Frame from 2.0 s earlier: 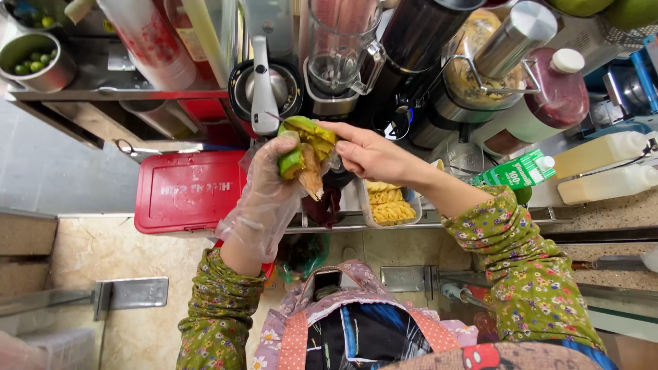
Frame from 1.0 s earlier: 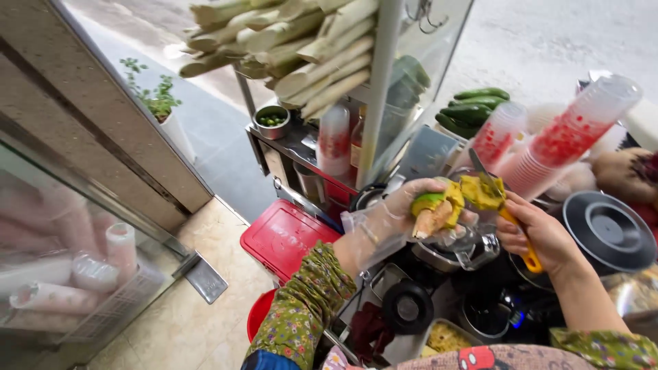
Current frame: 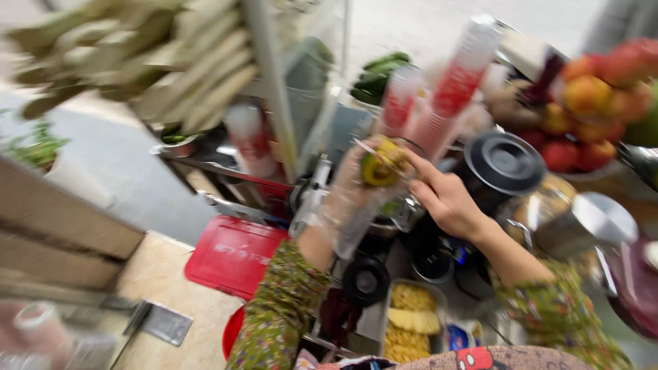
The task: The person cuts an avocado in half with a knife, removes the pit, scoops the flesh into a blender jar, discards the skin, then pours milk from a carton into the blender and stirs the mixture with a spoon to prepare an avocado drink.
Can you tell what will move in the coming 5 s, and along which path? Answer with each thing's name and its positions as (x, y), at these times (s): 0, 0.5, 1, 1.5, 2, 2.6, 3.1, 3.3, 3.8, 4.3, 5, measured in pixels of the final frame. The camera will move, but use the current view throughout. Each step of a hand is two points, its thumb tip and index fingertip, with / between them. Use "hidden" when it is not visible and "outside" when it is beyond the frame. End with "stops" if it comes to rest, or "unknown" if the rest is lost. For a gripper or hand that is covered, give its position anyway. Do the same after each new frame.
knife with orange handle: (401, 164) (448, 165) (452, 182) (467, 198) (479, 217) (473, 232) (476, 234) (493, 259) outside outside outside
peeled avocado flesh: (381, 162) (423, 133) (419, 135) (419, 171) (423, 176) stops
brown avocado pit: (387, 157) (421, 148) (402, 182) hidden hidden hidden hidden (395, 159) (325, 336) hidden hidden
large green avocado: (592, 368) (592, 368) (592, 368) (592, 368) (592, 368) (592, 368) (592, 368) (592, 368) (592, 368) (592, 368) (606, 369)
left hand: (374, 140)/(396, 143) (407, 126)/(412, 113) (417, 136)/(409, 115) (388, 167)/(395, 168) (387, 175)/(393, 178) (368, 165)/(368, 163) (384, 142)/(386, 138) (401, 166)/(405, 154) (331, 336)/(333, 330) (334, 325)/(335, 330) (490, 355)/(491, 347)
right hand: (414, 186)/(407, 150) (457, 161)/(439, 139) (458, 173)/(438, 160) (478, 192)/(455, 179) (490, 213)/(469, 198) (481, 231)/(459, 212) (485, 235)/(462, 217) (502, 259)/(477, 239) outside/(465, 360) outside outside

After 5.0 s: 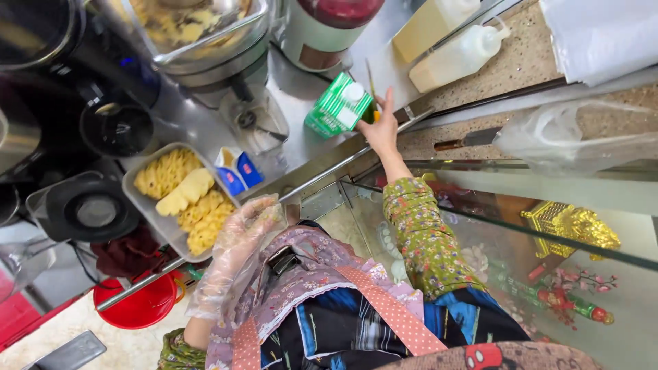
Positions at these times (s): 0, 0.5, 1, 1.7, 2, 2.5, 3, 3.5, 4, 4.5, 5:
knife with orange handle: (375, 105) (393, 138) (307, 213) (166, 334) (163, 331) (169, 314) (165, 301) (155, 317) (170, 301) (194, 303) (233, 247)
large green avocado: (368, 113) (373, 119) (238, 265) outside outside outside outside outside (104, 367) outside outside
left hand: (273, 219)/(274, 201) (298, 202)/(301, 188) (187, 255)/(219, 231) outside/(106, 314) outside/(88, 322) (134, 365)/(93, 335) outside/(88, 327) (138, 368)/(97, 317) (160, 326)/(114, 301) (186, 362)/(170, 302) outside/(186, 318)
right hand: (357, 119)/(395, 86) (377, 133)/(382, 131) (290, 263)/(288, 181) (175, 342)/(153, 303) (171, 342)/(149, 302) (172, 326)/(157, 286) (168, 312)/(155, 277) (157, 325)/(140, 283) (170, 315)/(171, 284) (179, 348)/(161, 294) (242, 264)/(223, 260)

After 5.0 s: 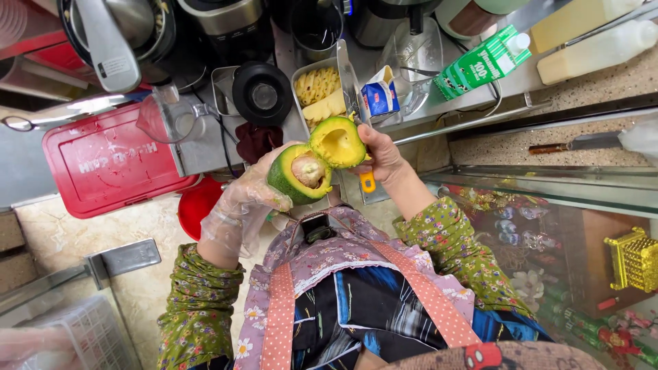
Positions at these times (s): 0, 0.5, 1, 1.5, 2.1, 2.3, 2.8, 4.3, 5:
knife with orange handle: (357, 118) (432, 138) (552, 132) (427, 135) (421, 123) (431, 123) (374, 147) (310, 132) (275, 137)
large green avocado: (299, 175) (357, 156) (407, 10) (395, 74) (385, 86) (378, 84) (329, 87) (252, 130) (266, 126)
small avocado end half: (338, 142) (418, 138) (559, 101) (438, 105) (435, 89) (433, 96) stops
left hand: (280, 205)/(314, 152) (342, 162)/(378, 129) (388, 27)/outside (392, 79)/(384, 57) (382, 115)/(381, 72) (377, 114)/(374, 66) (340, 125)/(311, 55) (245, 162)/(223, 88) (239, 103)/(255, 83)
right hand: (362, 133)/(339, 132) (448, 138)/(419, 136) (571, 129)/(540, 110) (436, 111)/(436, 113) (422, 98)/(428, 102) (422, 106)/(426, 110) (387, 136)/(352, 119) (319, 140)/(298, 115) (298, 153)/(283, 122)

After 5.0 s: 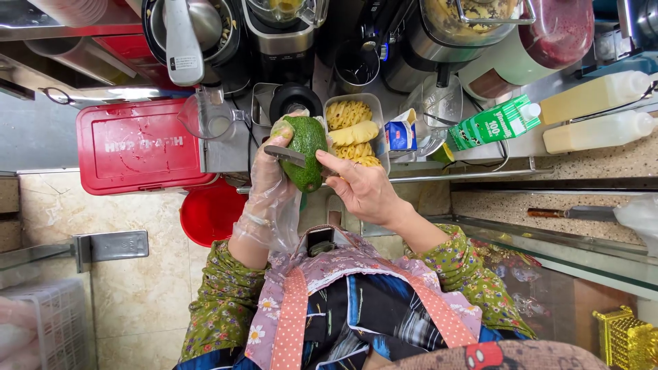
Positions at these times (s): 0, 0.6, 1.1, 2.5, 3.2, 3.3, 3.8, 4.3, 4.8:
knife with orange handle: (311, 163) (319, 154) (314, 138) (281, 205) (255, 192) (260, 186) (272, 177) (295, 164) (307, 158)
large green avocado: (302, 152) (300, 159) (298, 164) (204, 225) (222, 177) (224, 175) (239, 169) (258, 161) (271, 157)
left hand: (285, 129)/(300, 114) (283, 150)/(295, 117) (301, 165)/(297, 126) (187, 234)/(198, 205) (201, 189)/(210, 151) (205, 187)/(212, 147) (225, 185)/(227, 142) (242, 179)/(242, 133) (250, 174)/(258, 126)
right hand: (328, 181)/(323, 151) (332, 173)/(326, 139) (331, 157)/(318, 133) (294, 216)/(282, 199) (266, 201)/(255, 170) (272, 196)/(260, 168) (280, 188)/(269, 153) (303, 169)/(288, 149) (315, 162)/(301, 141)

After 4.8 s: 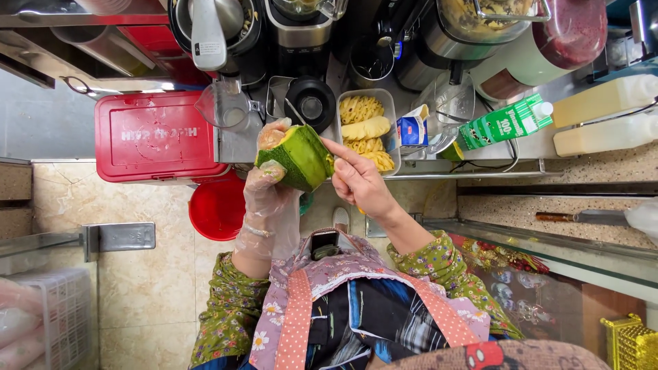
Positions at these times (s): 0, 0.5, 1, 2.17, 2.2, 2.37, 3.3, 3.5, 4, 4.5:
knife with orange handle: (329, 159) (338, 176) (342, 157) (362, 154) (362, 154) (365, 138) (280, 204) (270, 201) (256, 207) (281, 171)
large green avocado: (295, 157) (299, 152) (312, 149) (321, 136) (322, 135) (324, 129) (216, 196) (203, 202) (218, 170) (250, 147)
left hand: (275, 174)/(282, 125) (276, 165)/(285, 115) (301, 156)/(297, 125) (288, 132)/(303, 113) (285, 132)/(301, 112) (285, 134)/(299, 103) (167, 208)/(188, 188) (159, 216)/(178, 196) (172, 185)/(189, 160) (203, 153)/(222, 129)
right hand: (338, 163)/(323, 141) (350, 175)/(334, 154) (348, 166)/(337, 142) (366, 155)/(352, 128) (368, 153)/(354, 126) (373, 144)/(361, 116) (283, 203)/(280, 206) (278, 206)/(271, 198) (261, 215)/(257, 177) (292, 188)/(287, 164)

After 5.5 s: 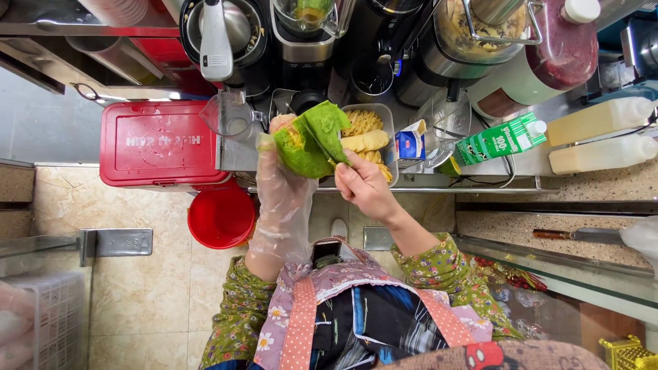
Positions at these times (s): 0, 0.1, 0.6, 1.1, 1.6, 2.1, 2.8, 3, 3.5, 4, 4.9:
knife with orange handle: (335, 162) (332, 163) (334, 177) (341, 169) (360, 165) (363, 160) (387, 166) (403, 162) (372, 190) (344, 201) (378, 169)
large green avocado: (311, 141) (309, 143) (310, 154) (319, 155) (326, 150) (332, 141) (300, 171) (279, 173) (289, 174) (329, 156) (326, 167)
green avocado slice: hidden hidden hidden hidden (361, 130) (366, 121) (375, 155) (398, 135) (368, 174) stops
left hand: (261, 149)/(284, 124) (274, 152)/(288, 123) (303, 156)/(294, 122) (289, 146)/(301, 128) (291, 161)/(292, 131) (302, 143)/(311, 124) (273, 149)/(293, 139) (252, 154)/(279, 149) (262, 155)/(286, 147) (298, 139)/(326, 124) (291, 141)/(316, 133)
right hand: (343, 169)/(327, 153) (341, 170)/(327, 154) (342, 175)/(323, 160) (348, 176)/(332, 160) (369, 159)/(354, 147) (372, 159)/(358, 142) (396, 165)/(378, 162) (412, 161)/(393, 155) (374, 186)/(369, 185) (348, 212)/(358, 170) (385, 173)/(377, 148)

